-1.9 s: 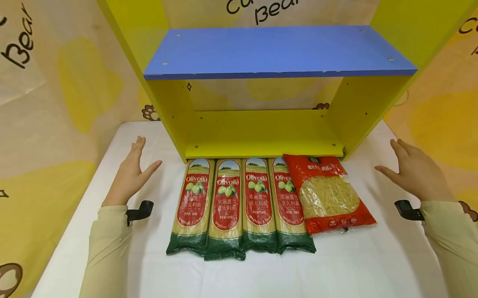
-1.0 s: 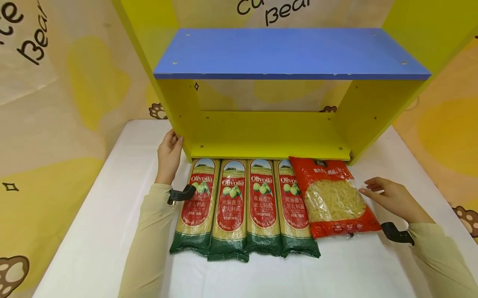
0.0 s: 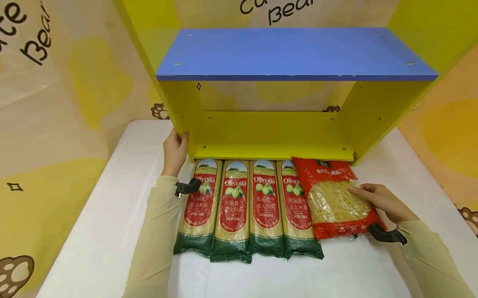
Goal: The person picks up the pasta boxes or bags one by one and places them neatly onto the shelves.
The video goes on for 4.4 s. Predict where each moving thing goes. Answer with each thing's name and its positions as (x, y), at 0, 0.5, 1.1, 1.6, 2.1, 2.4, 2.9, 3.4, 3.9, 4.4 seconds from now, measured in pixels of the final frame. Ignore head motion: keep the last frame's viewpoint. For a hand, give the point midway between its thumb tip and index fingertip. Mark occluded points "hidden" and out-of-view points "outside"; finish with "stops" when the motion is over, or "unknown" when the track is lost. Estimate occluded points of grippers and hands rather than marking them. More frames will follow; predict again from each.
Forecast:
red bag of fusilli pasta: (337, 198) (337, 198) (335, 200) (335, 200) (338, 199) (338, 192) (336, 183) (336, 160) (323, 124) (304, 83)
right hand: (349, 191) (343, 189) (341, 191) (339, 192) (343, 190) (343, 181) (344, 171) (346, 144) (336, 103) (319, 57)

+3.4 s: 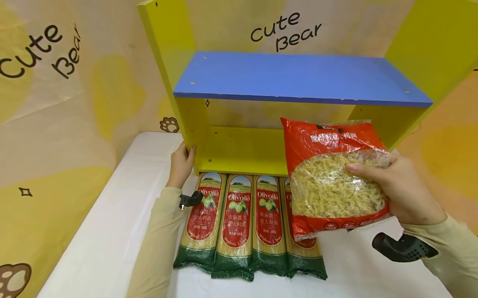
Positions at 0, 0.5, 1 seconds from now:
red bag of fusilli pasta: (338, 177) (326, 143) (308, 105)
right hand: (346, 162) (337, 124) (322, 83)

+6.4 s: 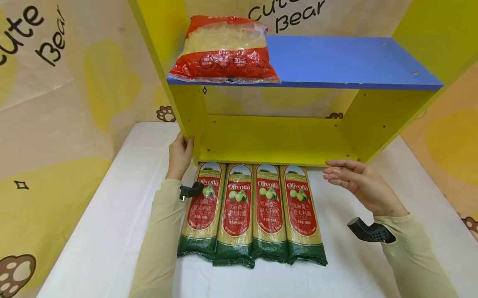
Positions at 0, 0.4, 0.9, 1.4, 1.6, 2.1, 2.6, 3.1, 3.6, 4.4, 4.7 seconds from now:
right hand: (329, 168) (331, 184) (327, 195) (322, 201) (319, 205) (312, 205) (309, 204) (303, 205) (303, 204) (297, 203) (298, 203)

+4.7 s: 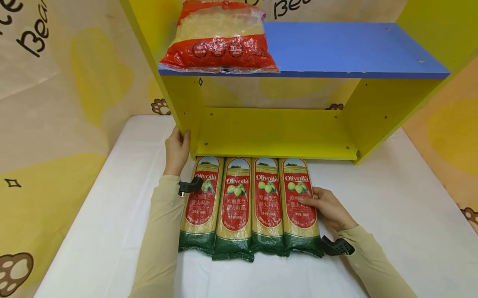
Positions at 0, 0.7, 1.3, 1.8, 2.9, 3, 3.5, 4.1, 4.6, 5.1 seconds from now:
green Olivoilà spaghetti pack: (300, 204) (301, 208) (303, 213) (306, 219) (311, 226) (312, 224) (318, 210) (327, 187) (341, 182) (343, 142)
right hand: (297, 197) (300, 199) (302, 205) (304, 211) (311, 216) (312, 215) (320, 204) (331, 183) (347, 179) (352, 141)

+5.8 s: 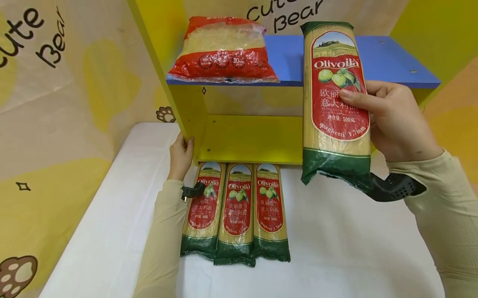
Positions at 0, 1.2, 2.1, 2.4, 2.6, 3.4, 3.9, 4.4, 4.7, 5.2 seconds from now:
green Olivoilà spaghetti pack: (337, 99) (315, 61) (310, 57) (311, 59) (310, 60) stops
right hand: (340, 91) (315, 49) (306, 49) (309, 50) (312, 53) (325, 55) (334, 65) (346, 78) (347, 93) (341, 118)

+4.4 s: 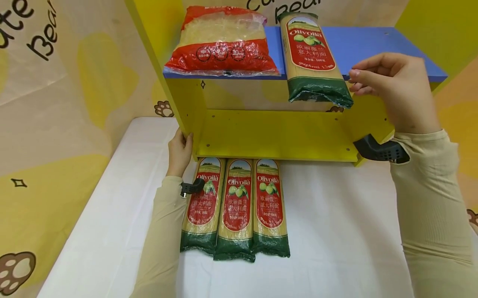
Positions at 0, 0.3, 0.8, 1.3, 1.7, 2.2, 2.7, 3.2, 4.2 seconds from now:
right hand: (350, 72) (351, 87) (344, 114) (329, 143) (321, 158) (311, 179) (301, 189) (293, 194) (285, 198)

